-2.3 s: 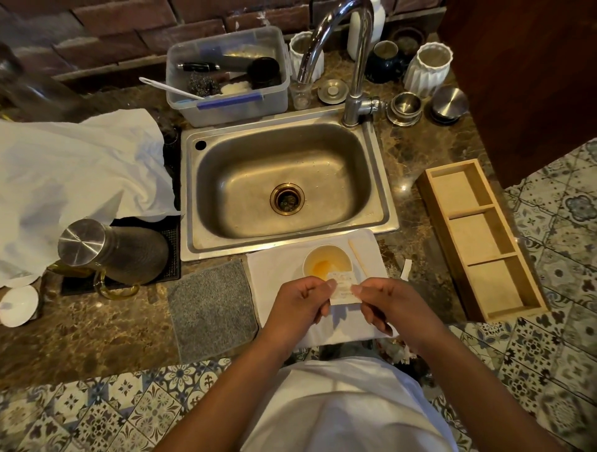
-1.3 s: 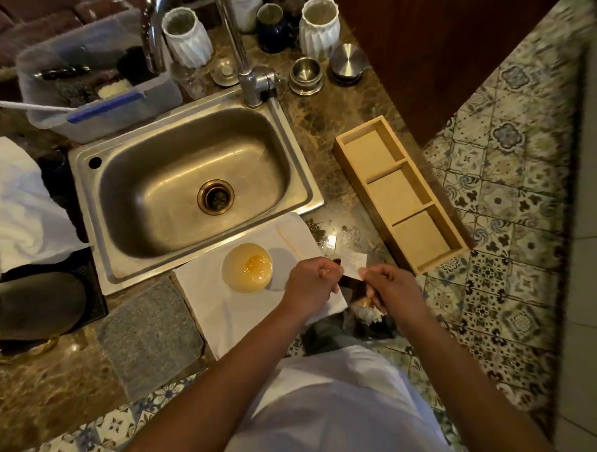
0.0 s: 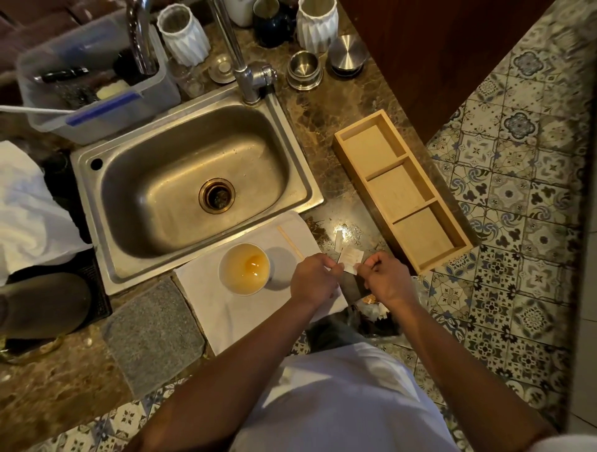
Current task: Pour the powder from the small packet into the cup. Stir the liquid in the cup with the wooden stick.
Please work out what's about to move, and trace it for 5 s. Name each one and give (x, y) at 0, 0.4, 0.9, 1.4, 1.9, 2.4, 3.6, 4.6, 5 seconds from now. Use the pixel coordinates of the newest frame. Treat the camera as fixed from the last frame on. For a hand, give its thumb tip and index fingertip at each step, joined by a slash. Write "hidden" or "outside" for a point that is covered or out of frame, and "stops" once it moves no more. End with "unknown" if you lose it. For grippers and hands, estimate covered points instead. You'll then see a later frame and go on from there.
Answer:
small white paper packet: (351, 258) (347, 262) (325, 272) stops
thin wooden stir stick: (290, 242) (290, 242) (290, 242) (290, 242) (290, 242) (286, 234) (265, 243) (258, 258) (255, 258)
left hand: (343, 260)/(338, 268) (333, 269)/(328, 265) (264, 290)/(273, 293) (224, 285)/(221, 298) (226, 285)/(229, 295) (226, 284)/(230, 296) (227, 284)/(231, 297) (226, 283)/(232, 294) (228, 283)/(234, 294)
right hand: (357, 264)/(364, 270) (354, 262)/(361, 265) (312, 262)/(318, 258) (306, 268)/(311, 266) (307, 268)/(313, 274) (302, 264)/(305, 266) (273, 237)/(280, 246) (254, 253)/(258, 247) (233, 276)/(241, 271)

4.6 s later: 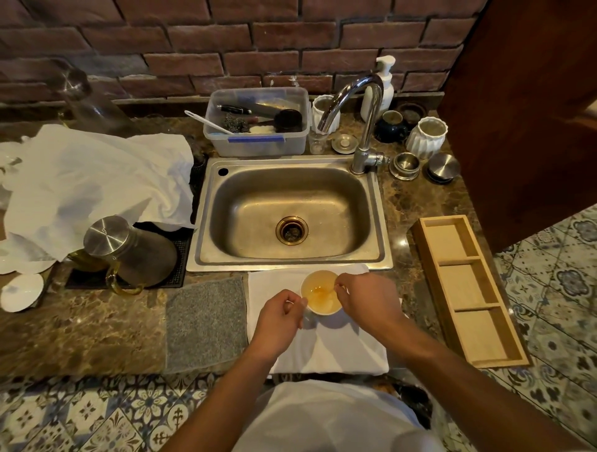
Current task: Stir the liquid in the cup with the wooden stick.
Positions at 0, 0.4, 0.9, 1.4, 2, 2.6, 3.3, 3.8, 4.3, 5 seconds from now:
thin wooden stir stick: (331, 289) (329, 288) (325, 287) hidden hidden hidden (328, 301) (327, 293) (320, 288) (327, 291)
right hand: (337, 281)/(337, 279) (313, 293)/(315, 293) (332, 280)/(337, 279) (317, 276)/(317, 271) (318, 289)/(318, 287) (328, 294)/(332, 281) (330, 296)/(333, 287) (333, 289)/(337, 281) (329, 274)/(329, 271) (335, 280)/(333, 281)

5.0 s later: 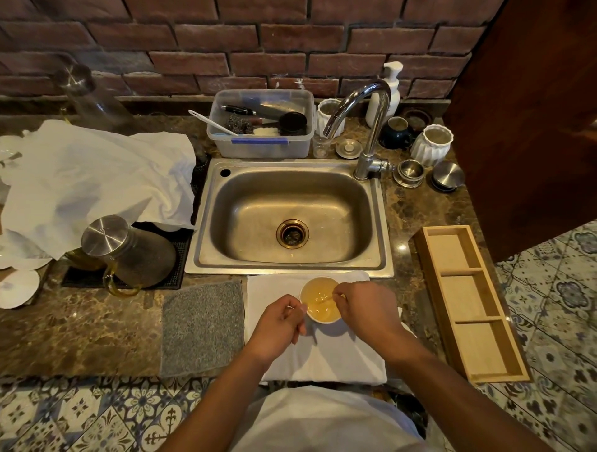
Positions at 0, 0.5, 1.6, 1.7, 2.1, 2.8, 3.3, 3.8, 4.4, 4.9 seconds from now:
thin wooden stir stick: (327, 299) hidden (318, 306) (322, 313) hidden hidden hidden (322, 302) (357, 313) (372, 295)
right hand: (336, 288)/(334, 289) (339, 293)/(340, 291) (323, 300)/(326, 297) (330, 301)/(331, 300) (324, 286)/(327, 278) (335, 291)/(336, 283) (317, 303)/(319, 295) (333, 291)/(333, 288) (374, 328)/(376, 336) (385, 332)/(379, 335)

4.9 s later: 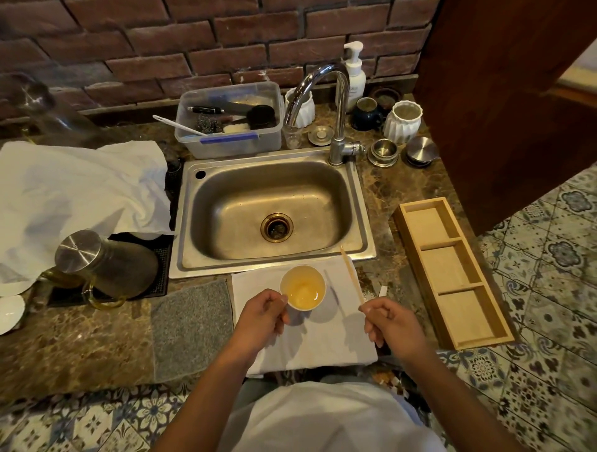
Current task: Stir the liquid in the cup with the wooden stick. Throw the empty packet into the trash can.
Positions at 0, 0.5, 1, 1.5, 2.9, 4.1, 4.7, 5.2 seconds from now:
small white paper packet: (391, 311) (391, 311) (391, 311) (391, 311) (391, 311) (392, 313) (395, 307) (408, 291)
thin wooden stir stick: (353, 277) (341, 296) (342, 300) (342, 305) stops
narrow torn white paper strip: (382, 292) (382, 292) (382, 292) (382, 292) (382, 292) hidden (381, 282) (393, 264)
left hand: (283, 296)/(285, 311) (284, 296)/(285, 312) (283, 296)/(285, 310) (284, 297)/(285, 311) (389, 273)/(389, 267) (381, 287)/(380, 286) (377, 272)/(372, 278) (384, 262)/(387, 266)
right hand: (368, 311)/(361, 314) (351, 326)/(349, 331) (347, 327)/(352, 342) (347, 328)/(352, 345) (393, 313)/(408, 305) (396, 313)/(399, 312) (396, 308)/(396, 314) (409, 292)/(405, 302)

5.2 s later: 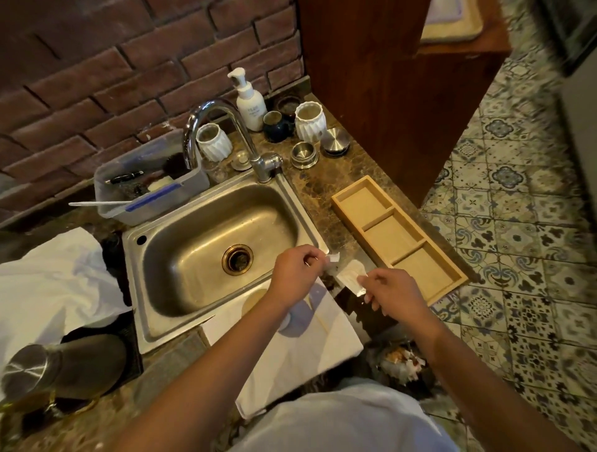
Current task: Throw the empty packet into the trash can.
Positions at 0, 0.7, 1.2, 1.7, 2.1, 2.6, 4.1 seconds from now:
small white paper packet: (352, 277) (381, 344) (439, 420) (473, 442) (464, 408) (433, 384) (428, 368)
narrow torn white paper strip: (333, 257) (349, 311) (400, 383) (433, 400) (431, 394) (411, 366) hidden
left hand: (326, 259)/(329, 261) (340, 311)/(341, 315) (392, 381)/(392, 386) (426, 399)/(429, 406) (425, 390)/(430, 395) (405, 363)/(408, 367) (418, 364)/(409, 366)
right hand: (359, 276)/(359, 286) (390, 351)/(383, 378) (444, 429)/(438, 448) (479, 448)/outside (469, 413)/(462, 421) (434, 389)/(428, 394) (433, 384)/(430, 387)

